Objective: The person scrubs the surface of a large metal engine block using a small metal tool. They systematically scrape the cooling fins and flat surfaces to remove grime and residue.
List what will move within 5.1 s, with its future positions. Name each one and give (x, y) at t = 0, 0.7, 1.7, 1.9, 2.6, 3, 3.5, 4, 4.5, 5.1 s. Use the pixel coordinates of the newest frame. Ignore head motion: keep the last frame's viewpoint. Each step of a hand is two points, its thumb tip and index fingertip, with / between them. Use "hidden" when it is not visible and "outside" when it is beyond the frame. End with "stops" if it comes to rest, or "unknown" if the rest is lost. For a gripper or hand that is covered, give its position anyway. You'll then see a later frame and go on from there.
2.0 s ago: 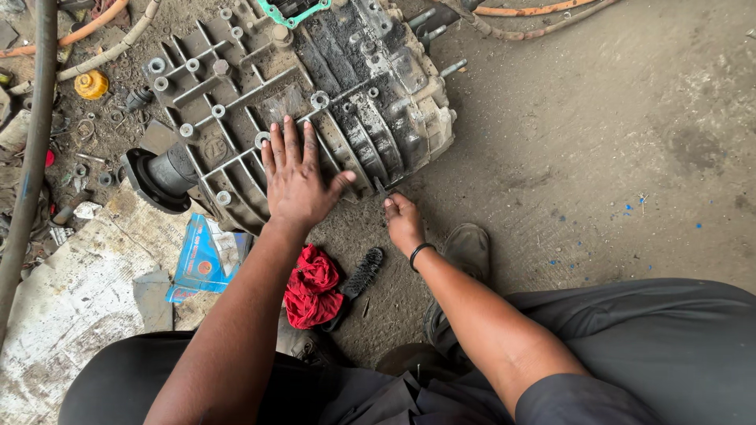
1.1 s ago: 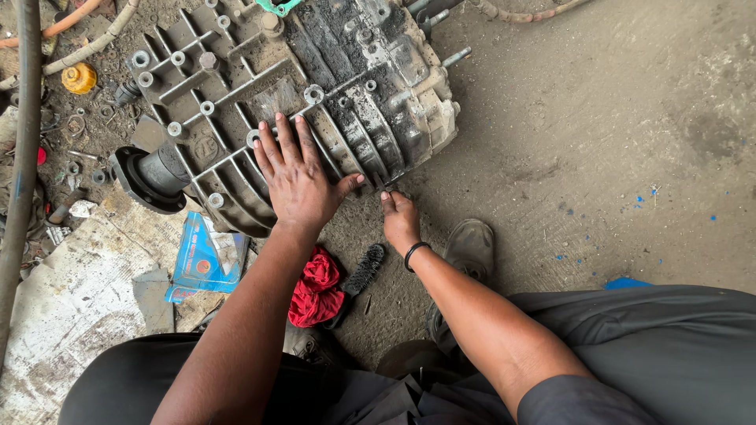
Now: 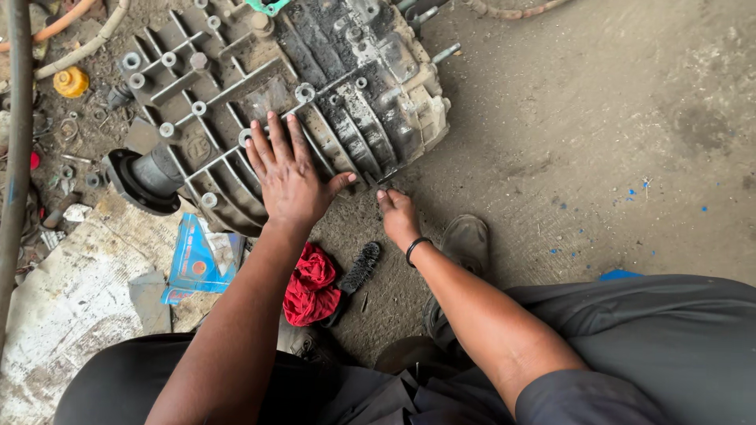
small metal scraper blade: (379, 189) (375, 188) (388, 192) (384, 171) (379, 171) (376, 175) (380, 178) (384, 180) (387, 182) (392, 172)
left hand: (354, 178)/(285, 115) (355, 179)/(286, 115) (354, 177)/(341, 153) (377, 174)/(380, 183) (373, 168)/(381, 172) (372, 170)/(382, 178) (371, 174)/(381, 173) (367, 169)/(377, 172) (384, 179)/(387, 184) (392, 173)/(400, 175)
right hand: (379, 190)/(381, 206) (378, 193)/(379, 211) (395, 200)/(396, 202) (387, 174)/(388, 182) (380, 170)/(376, 179) (380, 174)/(377, 180) (375, 170)/(371, 177) (372, 166)/(369, 172) (389, 185)/(382, 190) (396, 181)/(402, 181)

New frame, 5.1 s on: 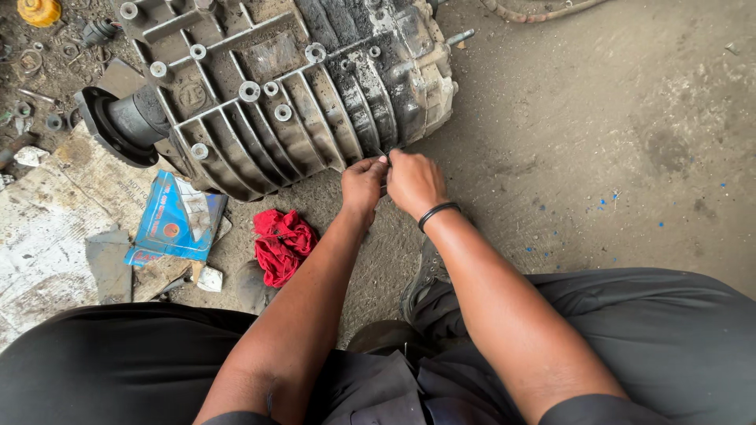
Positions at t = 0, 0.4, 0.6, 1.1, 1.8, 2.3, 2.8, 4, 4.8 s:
small metal scraper blade: (385, 155) (385, 154) (384, 154) (384, 154) (383, 161) (384, 159) (384, 139) hidden (383, 148)
left hand: (384, 156)/(391, 159) (384, 150)/(395, 172) (387, 150)/(398, 173) (387, 160)/(392, 186) (389, 162)/(379, 194) (377, 163)/(379, 191) (385, 147)/(400, 169) (386, 164)/(385, 172) (384, 153)/(385, 161)
right hand: (391, 164)/(396, 165) (389, 153)/(397, 156) (391, 149)/(401, 155) (396, 161)/(400, 162) (394, 174)/(392, 173) (394, 172)/(400, 175) (394, 160)/(400, 160) (392, 173)/(386, 183) (393, 169)/(388, 173)

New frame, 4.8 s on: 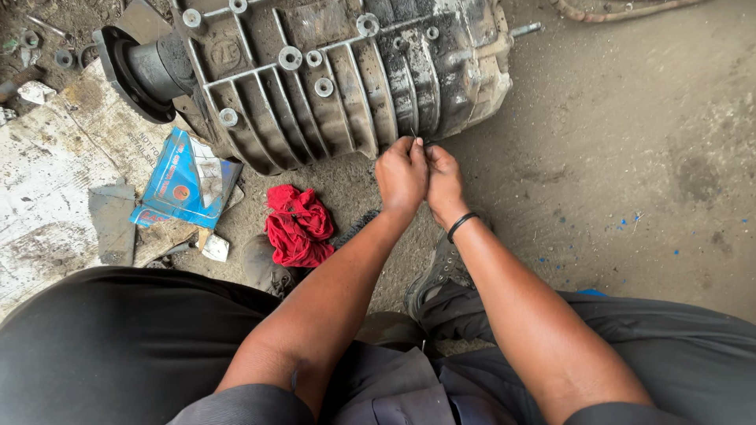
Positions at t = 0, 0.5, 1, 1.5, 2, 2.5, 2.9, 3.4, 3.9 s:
small metal scraper blade: (415, 137) (417, 151) hidden hidden hidden (416, 153) (417, 152) (405, 152) (407, 147)
left hand: (418, 143)/(416, 151) (416, 148)/(414, 155) (415, 166)/(411, 157) (426, 172)/(404, 145) (431, 171)/(406, 143) (432, 171)/(406, 140) (418, 173)/(402, 153) (382, 159)/(373, 164) (364, 145)/(353, 158)
right hand: (419, 160)/(414, 164) (418, 162)/(409, 166) (420, 167)/(412, 172) (418, 166)/(409, 173) (421, 160)/(418, 172) (419, 167)/(420, 169) (423, 165)/(429, 166) (404, 160)/(402, 171) (420, 167)/(423, 166)

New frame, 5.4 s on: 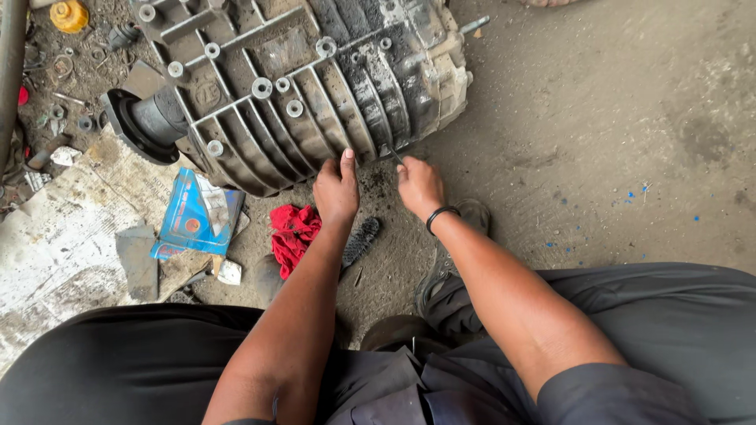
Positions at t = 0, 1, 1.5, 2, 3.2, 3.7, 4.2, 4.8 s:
small metal scraper blade: (396, 156) (379, 160) (386, 161) (383, 152) (385, 167) (383, 162) (380, 154) (381, 169)
left hand: (348, 148)/(343, 174) (346, 150)/(341, 173) (343, 151)/(339, 176) (346, 148)/(341, 173) (344, 149)/(339, 174) (344, 146)/(339, 171) (381, 157)/(372, 172) (374, 158)/(375, 165)
right hand: (399, 166)/(405, 173) (384, 171)/(384, 173) (389, 169)/(387, 172) (387, 165)/(391, 169) (389, 171)/(389, 176) (387, 163)/(391, 172) (386, 159)/(386, 164) (384, 163)/(386, 180)

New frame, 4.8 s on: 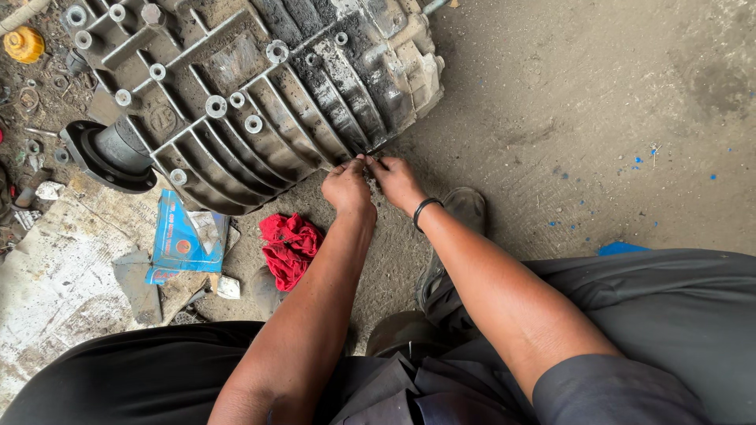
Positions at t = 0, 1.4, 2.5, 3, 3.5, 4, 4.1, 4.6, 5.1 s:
left hand: (358, 155)/(360, 162) (344, 153)/(318, 143) (365, 151)/(288, 83) (360, 141)/(287, 84) (359, 139)/(287, 86) (357, 161)/(291, 94) (341, 151)/(279, 79) (336, 167)/(253, 89) (333, 165)/(253, 87)
right hand: (369, 159)/(374, 176) (369, 155)/(375, 173) (374, 156)/(375, 173) (361, 148)/(359, 164) (362, 151)/(361, 170) (372, 159)/(374, 174) (375, 159)/(377, 175) (376, 164)/(379, 181) (373, 158)/(377, 174)

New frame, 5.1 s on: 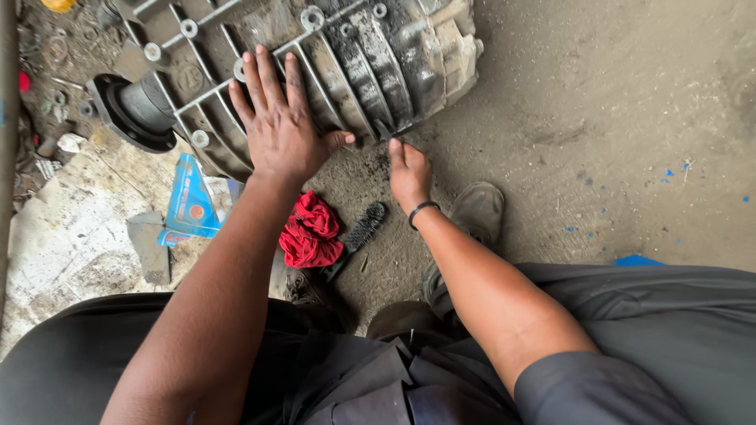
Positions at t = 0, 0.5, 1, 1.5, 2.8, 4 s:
small metal scraper blade: (386, 133) (390, 140) (380, 112) (385, 136) stops
right hand: (394, 140)/(396, 158) (398, 144)/(398, 164) (385, 124)/(387, 151) (393, 144)/(394, 165) (394, 140)/(395, 165) (389, 140)/(392, 162)

